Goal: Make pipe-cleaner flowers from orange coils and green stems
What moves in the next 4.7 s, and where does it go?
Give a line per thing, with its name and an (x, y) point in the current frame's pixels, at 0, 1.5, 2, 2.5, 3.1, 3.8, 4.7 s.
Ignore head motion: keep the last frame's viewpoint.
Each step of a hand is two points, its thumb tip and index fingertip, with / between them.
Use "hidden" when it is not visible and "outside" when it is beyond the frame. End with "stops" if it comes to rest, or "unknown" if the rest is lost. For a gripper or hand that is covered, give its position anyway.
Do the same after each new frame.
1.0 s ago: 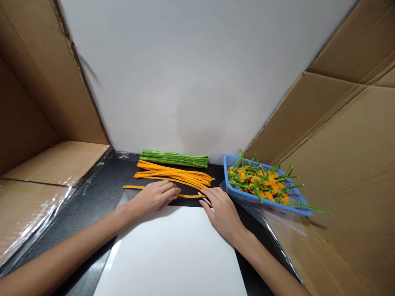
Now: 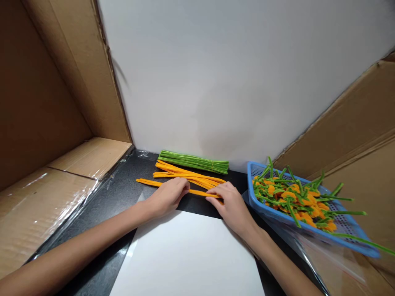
orange pipe cleaner: (179, 190) (199, 185) (212, 186) (222, 219) (187, 224) (140, 257) (137, 266)
orange pipe cleaner: (179, 188) (201, 187) (214, 189) (224, 224) (223, 260) (241, 288) outside
left hand: (186, 189)/(187, 193) (224, 181)/(212, 197) (226, 184)/(228, 178) (254, 220)/(238, 230) (227, 209)/(229, 209) (192, 255)/(193, 248) (193, 277)/(207, 283)

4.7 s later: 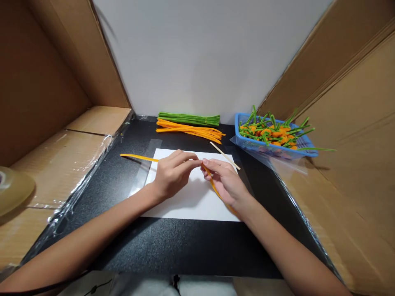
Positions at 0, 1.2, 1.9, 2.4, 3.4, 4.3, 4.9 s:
orange pipe cleaner: (159, 161) (149, 166) (139, 150) (157, 162) (151, 169) (151, 178) (148, 187)
orange pipe cleaner: (219, 195) (243, 175) (225, 176) (237, 170) (251, 164) (254, 165) (252, 162)
left hand: (195, 163)/(204, 164) (197, 164)/(194, 169) (197, 164)/(195, 167) (196, 164)/(196, 168) (202, 164)/(199, 172) (198, 174)/(195, 179) (199, 177)/(195, 181)
right hand: (202, 161)/(202, 168) (202, 168)/(197, 168) (202, 164)/(202, 165) (205, 166)/(200, 168) (204, 171)/(201, 171) (208, 176)/(198, 176) (208, 177)/(197, 177)

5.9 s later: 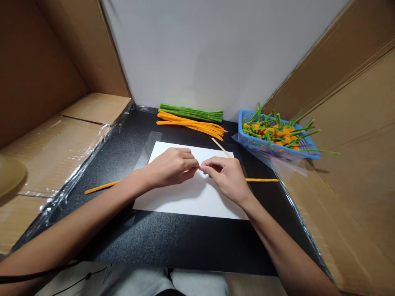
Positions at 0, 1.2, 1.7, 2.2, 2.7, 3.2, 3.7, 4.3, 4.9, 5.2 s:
orange pipe cleaner: (141, 177) (186, 149) (106, 87) (131, 129) (152, 165) (154, 171) (156, 171) (157, 151) (184, 117) (185, 123)
orange pipe cleaner: (246, 179) (269, 198) (208, 167) (148, 146) (67, 116) (76, 120) (83, 122) (86, 123) (95, 97) (111, 108)
thin wooden stick: (226, 151) (226, 151) (227, 154) (228, 150) (216, 167) (209, 171) (214, 169) (213, 188) (217, 171) (218, 169)
left hand: (197, 167)/(195, 172) (155, 139)/(153, 139) (45, 32)/(83, 74) unknown
right hand: (202, 166)/(200, 173) (221, 161)/(221, 165) (225, 151)/(222, 154) (217, 149)/(214, 135) (207, 155)/(202, 164) (203, 159)/(199, 170) (204, 157)/(204, 171) (193, 182)/(204, 194) (199, 163)/(200, 177) (201, 161)/(199, 174)

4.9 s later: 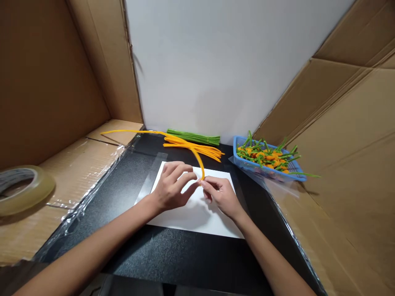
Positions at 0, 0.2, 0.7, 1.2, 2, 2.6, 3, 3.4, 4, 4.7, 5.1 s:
orange pipe cleaner: (188, 145) (189, 148) (163, 160) (170, 156) (174, 154) (229, 214) (231, 211) (243, 194) (241, 202) (247, 200) (245, 201)
orange pipe cleaner: (128, 131) (135, 137) (115, 135) (115, 136) (104, 154) (155, 295) (156, 291) (237, 284) (264, 291) (271, 290) (271, 290)
thin wooden stick: (213, 187) (214, 186) (214, 178) (206, 175) (211, 181) (205, 175) (208, 168) (202, 163) (206, 167) (218, 169) (218, 171)
left hand: (199, 181)/(199, 178) (200, 184)/(198, 185) (195, 182)/(194, 186) (196, 186)/(196, 187) (196, 189)/(193, 192) (192, 177)/(191, 180) (193, 175)/(191, 179) (196, 178)/(193, 181) (196, 180)/(197, 182) (200, 181)/(199, 181) (197, 183)/(195, 182)
right hand: (200, 181)/(201, 194) (201, 180)/(200, 191) (195, 184)/(197, 185) (199, 179)/(194, 179) (197, 181)/(197, 184) (196, 181)/(192, 180) (196, 179)/(193, 177) (204, 175)/(195, 180) (198, 180)/(203, 174) (202, 182)/(205, 178) (201, 179)/(203, 177)

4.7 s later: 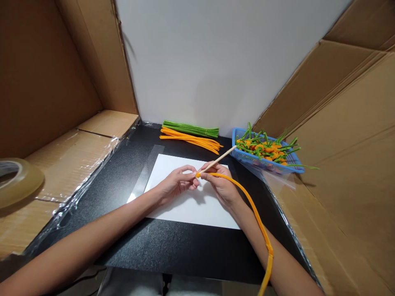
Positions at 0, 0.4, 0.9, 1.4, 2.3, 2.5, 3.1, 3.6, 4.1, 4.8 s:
orange pipe cleaner: (266, 280) (265, 278) (259, 282) (257, 280) (265, 283) (265, 281) (265, 281) (264, 280) (267, 274) (266, 279)
thin wooden stick: (217, 160) (217, 163) (216, 164) (216, 171) (219, 168) (212, 166) (213, 166) (212, 165) (215, 167) (221, 168)
left hand: (197, 173)/(196, 173) (195, 175)/(192, 174) (194, 175)/(190, 175) (190, 172)/(190, 175) (198, 172)/(193, 187) (196, 170)/(195, 187) (193, 177)/(188, 183) (197, 177)/(191, 189) (199, 175)/(193, 188) (198, 175)/(193, 180)
right hand: (200, 174)/(203, 170) (198, 171)/(201, 169) (200, 167)/(199, 169) (196, 171)/(195, 170) (196, 179)/(196, 178) (196, 175)/(196, 179) (194, 175)/(193, 178) (196, 178)/(196, 179) (197, 179)/(195, 174) (197, 177)/(201, 181)

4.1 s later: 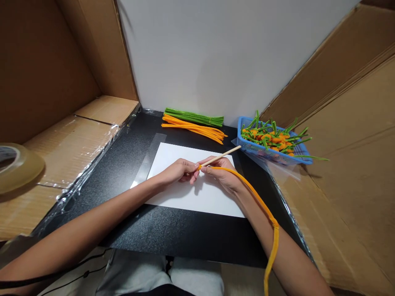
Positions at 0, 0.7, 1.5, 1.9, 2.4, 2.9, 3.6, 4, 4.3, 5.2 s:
orange pipe cleaner: (246, 182) (246, 186) (243, 175) (242, 175) (242, 175) (241, 173) (242, 175) (240, 174) stops
orange pipe cleaner: (271, 261) (270, 266) (269, 257) (268, 258) (267, 259) (268, 251) (269, 256) (267, 255) (269, 249) (271, 251)
thin wooden stick: (220, 156) (226, 158) (215, 151) (217, 152) (219, 152) (214, 150) (220, 156) (222, 158) (213, 148) (213, 150)
left hand: (203, 164)/(196, 177) (202, 164)/(196, 169) (201, 164)/(197, 176) (199, 159)/(199, 174) (196, 165)/(191, 168) (205, 168)/(201, 178) (201, 161)/(195, 162) (195, 164)/(191, 167) (202, 168)/(199, 174) (198, 169)/(194, 174)
right hand: (201, 168)/(198, 164) (201, 166)/(205, 170) (201, 166)/(200, 164) (201, 165)/(201, 163) (201, 161)/(202, 162) (204, 167)/(205, 166) (203, 163)/(203, 161) (201, 163)/(202, 166) (200, 164)/(198, 163) (199, 164)/(201, 166)

